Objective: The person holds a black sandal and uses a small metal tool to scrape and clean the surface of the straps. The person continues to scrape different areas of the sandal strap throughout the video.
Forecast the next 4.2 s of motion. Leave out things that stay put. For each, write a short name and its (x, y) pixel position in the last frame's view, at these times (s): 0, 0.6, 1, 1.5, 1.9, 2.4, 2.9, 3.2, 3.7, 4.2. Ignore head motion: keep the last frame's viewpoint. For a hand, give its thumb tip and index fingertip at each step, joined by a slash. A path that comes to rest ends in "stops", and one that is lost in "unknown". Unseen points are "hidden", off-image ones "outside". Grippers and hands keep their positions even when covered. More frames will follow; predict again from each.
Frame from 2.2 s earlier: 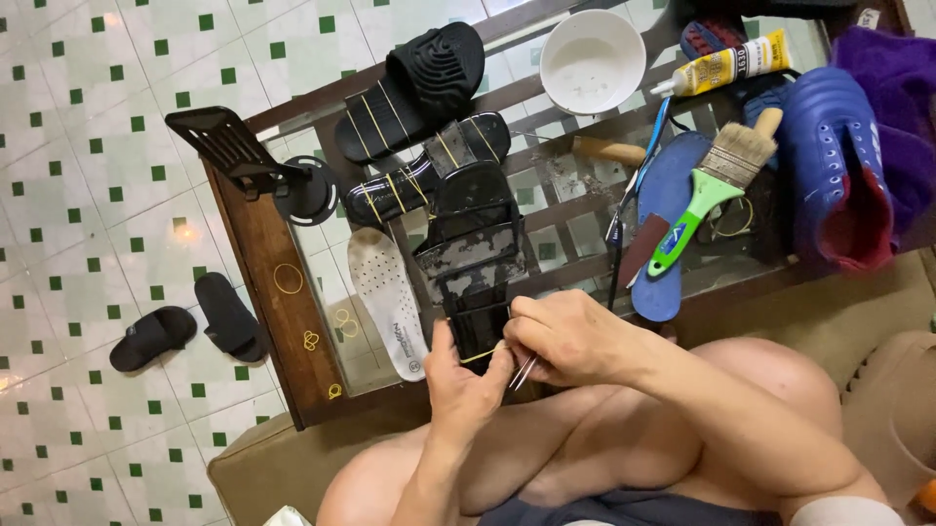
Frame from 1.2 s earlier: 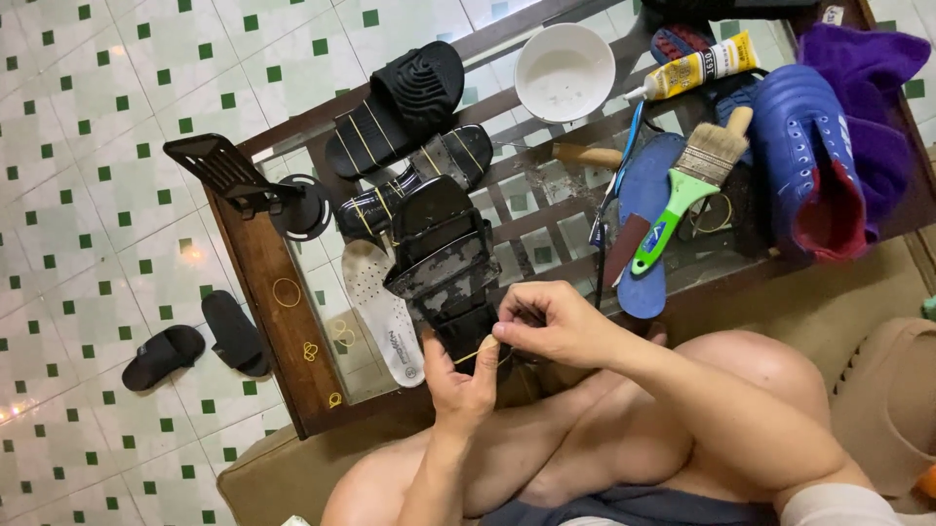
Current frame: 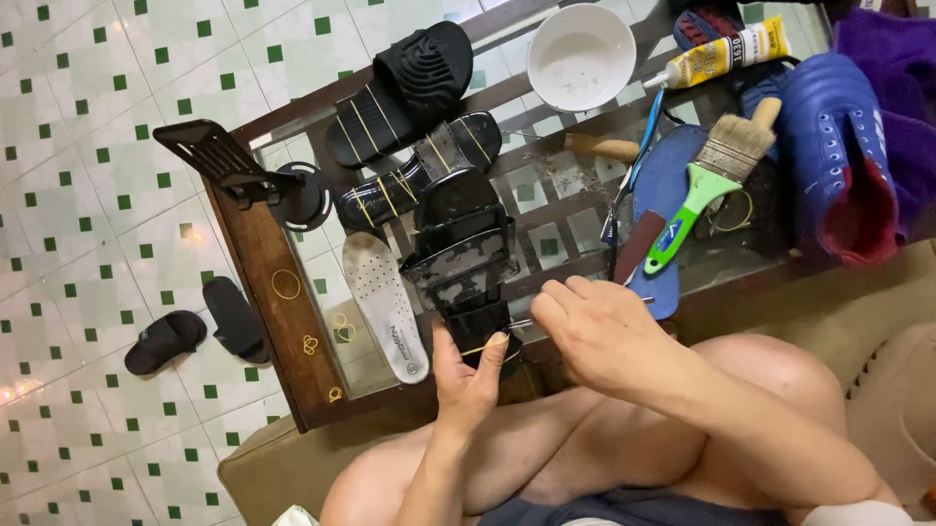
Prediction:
black sandal with camouflage straps: (467, 273) (472, 275) (468, 271) (475, 274) (482, 276) (482, 275) (486, 275) (490, 278) (494, 277) (499, 279)
small metal tweezers: (524, 323) (530, 325) (518, 319) (522, 332) (530, 336) stops
left hand: (501, 341)/(472, 308) (512, 335)/(483, 309) (501, 341)/(477, 309) (502, 346)/(476, 311) (505, 346)/(483, 317) (505, 345)/(483, 319) (507, 346)/(484, 320) (509, 347)/(486, 321) stops
right hand: (556, 328)/(548, 316) (557, 325)/(557, 326) (575, 333)/(531, 310) (567, 355)/(554, 325) (573, 352)/(569, 335) (577, 349)/(570, 332) stops

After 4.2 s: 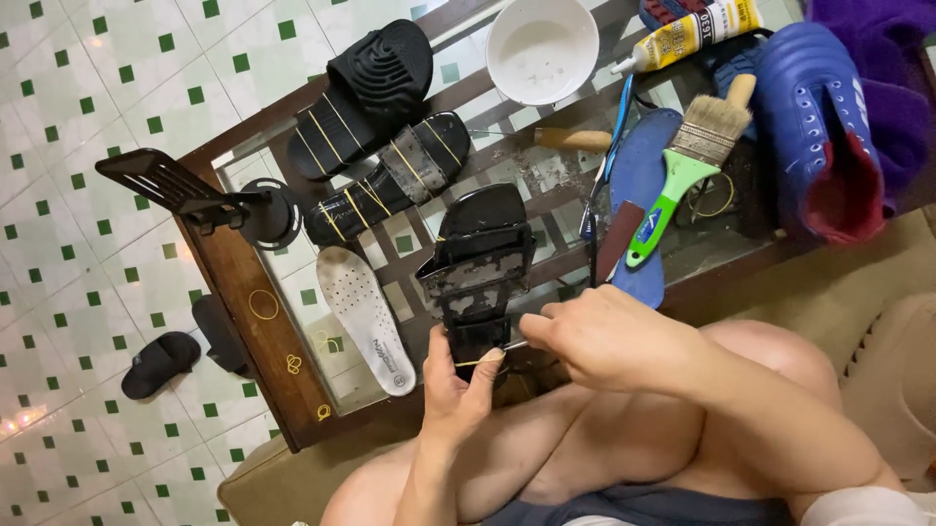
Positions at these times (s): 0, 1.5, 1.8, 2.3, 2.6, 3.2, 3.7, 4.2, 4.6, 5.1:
black sandal with camouflage straps: (478, 282) (437, 281) (429, 281) (458, 292) (473, 294) (483, 295) (484, 297) (444, 284) (408, 296) (401, 297)
small metal tweezers: (515, 343) (500, 319) (499, 316) (501, 323) (511, 342) (506, 334) (502, 341) (504, 333) (488, 333) (484, 329)
left hand: (496, 353)/(473, 329) (474, 335)/(456, 313) (468, 341)/(456, 326) (467, 351)/(462, 317) (477, 357)/(472, 322) (477, 351)/(478, 319) (480, 350)/(481, 317) (473, 341)/(462, 316) (466, 346)/(449, 327) (469, 347)/(450, 332)
right hand: (567, 350)/(555, 337) (523, 321)/(537, 327) (535, 331)/(522, 325) (537, 321)/(527, 325) (535, 334)/(555, 341) (528, 329)/(531, 324) (532, 327)/(521, 330) (534, 344)/(527, 339) (517, 352)/(503, 330) (510, 350)/(496, 328)

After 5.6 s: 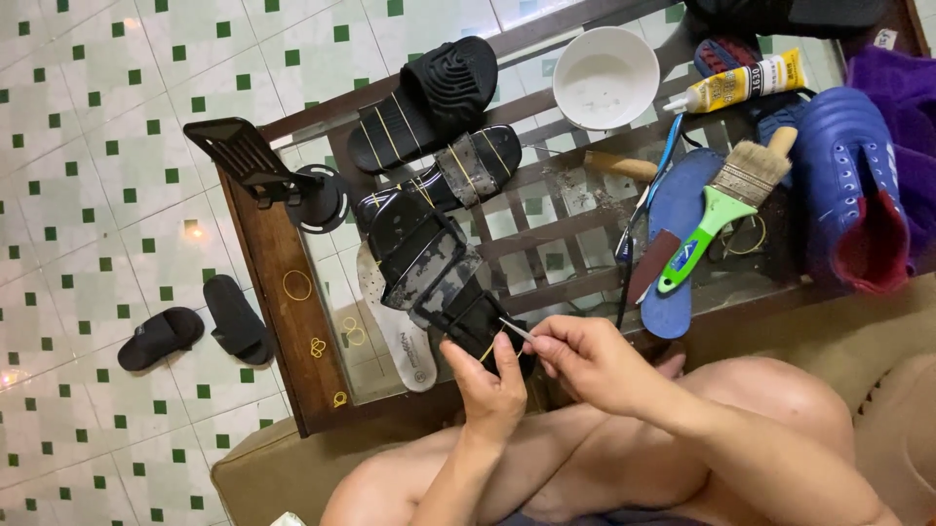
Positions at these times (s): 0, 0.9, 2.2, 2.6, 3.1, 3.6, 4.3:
black sandal with camouflage straps: (437, 285) (510, 295) (510, 290) (514, 294) (500, 292) (482, 288) (479, 289)
small metal tweezers: (519, 332) (516, 348) (529, 304) (538, 306) (537, 331) (529, 339) (528, 337)
left hand: (503, 342)/(473, 328) (523, 353)/(518, 327) (539, 351)/(518, 318) (531, 346)/(518, 328) (525, 361)/(505, 325) (510, 363)/(495, 316) (511, 360)/(493, 319)
right hand: (540, 344)/(528, 359) (536, 349)/(537, 342) (536, 333)/(541, 342) (565, 307)/(569, 315) (567, 337)/(560, 328) (574, 360)/(541, 322) (563, 359)/(540, 324)

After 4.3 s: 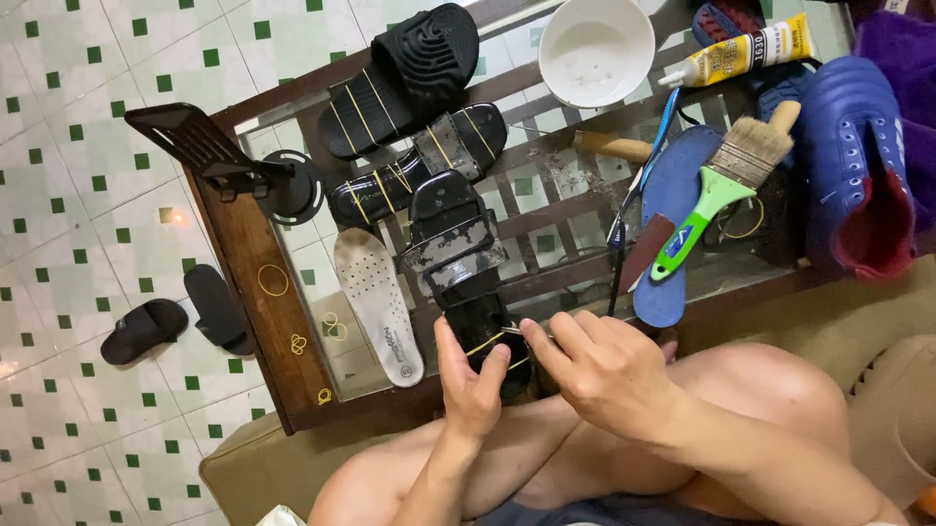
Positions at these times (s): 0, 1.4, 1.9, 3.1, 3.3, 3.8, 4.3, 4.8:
black sandal with camouflage straps: (465, 279) (468, 279) (469, 278) (470, 280) (469, 278) (490, 279) (477, 279) (471, 279)
small metal tweezers: (515, 330) (516, 326) (517, 325) (517, 328) (518, 326) (646, 197) (565, 287) (520, 328)
thin black cord: (617, 267) (617, 267) (617, 267) (589, 273) (591, 275) (582, 250) (547, 261) (542, 265)
left hand: (499, 352)/(480, 311) (500, 349)/(478, 307) (501, 351)/(481, 308) (504, 350)/(485, 311) (503, 350)/(485, 310) (516, 352)/(499, 309) (501, 352)/(486, 306) (503, 350)/(487, 311)
right hand: (551, 352)/(527, 316) (562, 346)/(531, 311) (559, 338)/(534, 309) (558, 348)/(535, 310) (557, 341)/(536, 312) (668, 216)/(662, 195) (602, 305)/(589, 281) (559, 346)/(537, 314)

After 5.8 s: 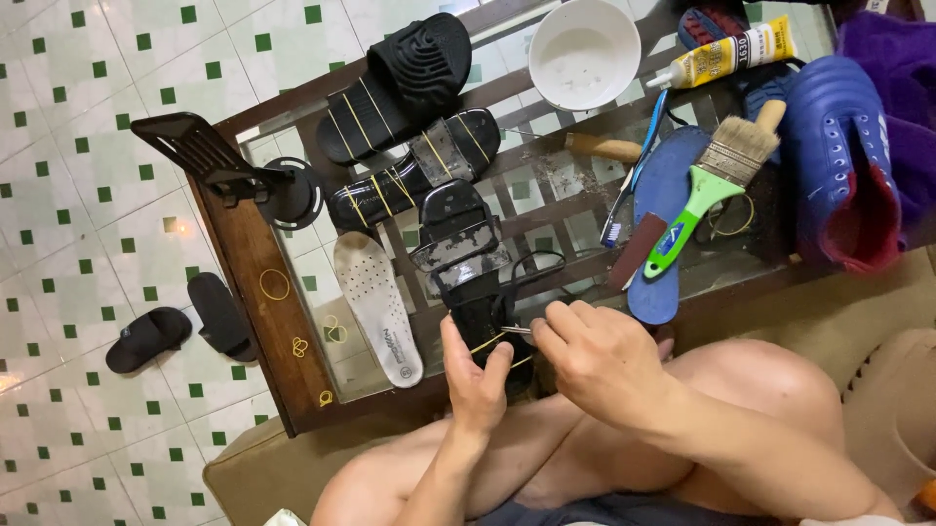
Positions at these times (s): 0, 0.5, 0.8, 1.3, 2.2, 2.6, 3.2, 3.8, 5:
black sandal with camouflage straps: (469, 279) (474, 279) (485, 281) (479, 283) (470, 283) (453, 282) (429, 283) stops
small metal tweezers: (518, 330) (558, 266) (602, 222) (551, 300) (522, 300) (544, 336) (521, 380) (521, 353) (547, 341)
thin black cord: (537, 266) (532, 258) (555, 223) (568, 236) (588, 267) stops
left hand: (502, 349)/(483, 311) (503, 351)/(487, 307) (507, 356)/(496, 316) (497, 356)/(490, 312) (494, 354)/(481, 306) (490, 348)/(476, 322) (474, 351)/(452, 308) (482, 355)/(452, 316) (494, 351)/(461, 318)
right hand: (556, 344)/(539, 325) (590, 269)/(580, 260) (632, 239)/(622, 219) (588, 306)/(588, 293) (563, 312)/(532, 279) (586, 348)/(570, 319) (564, 397)/(546, 373) (521, 363)/(497, 330) (521, 363)/(541, 371)

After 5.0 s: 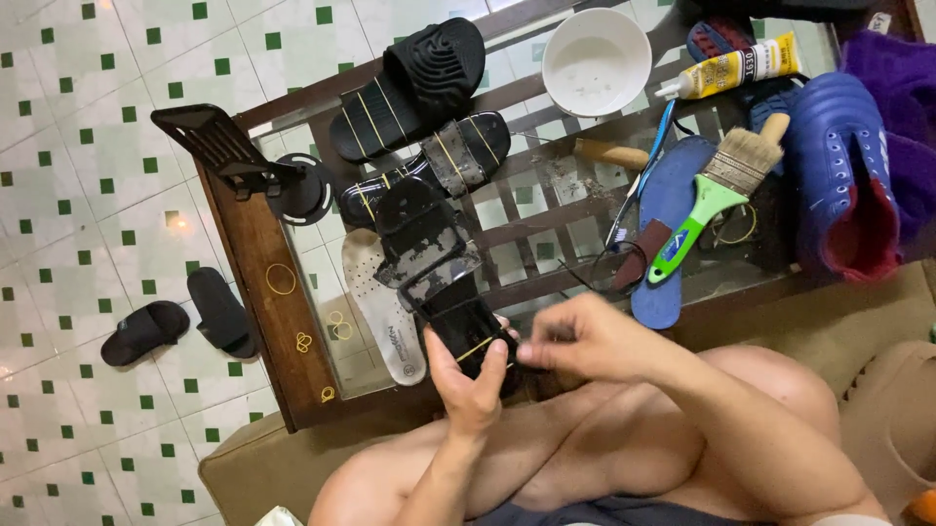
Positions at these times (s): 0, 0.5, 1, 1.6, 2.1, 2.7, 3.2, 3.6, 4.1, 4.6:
black sandal with camouflage straps: (439, 276) (457, 274) (465, 274) (466, 272) (483, 272) (496, 272) (493, 273) (482, 272) stops
small metal tweezers: (553, 338) (537, 290) (538, 278) (527, 318) (519, 362) (504, 346) (512, 350) (518, 360) (522, 376) (541, 304)
left hand: (501, 346)/(468, 312) (508, 352)/(478, 315) (512, 355)/(483, 313) (508, 352)/(482, 311) (519, 360)/(486, 310) (517, 356)/(491, 306) (518, 346)/(493, 309) (506, 341)/(488, 314) (498, 365)/(489, 309) (496, 351)/(488, 310)
right hand: (526, 359)/(547, 367) (509, 315)/(511, 321) (510, 297)/(513, 308) (552, 324)/(550, 315) (534, 344)/(517, 332) (523, 344)/(525, 329) (524, 353)/(530, 346) (533, 360)/(524, 344) (527, 359)/(528, 349) (565, 312)/(558, 299)

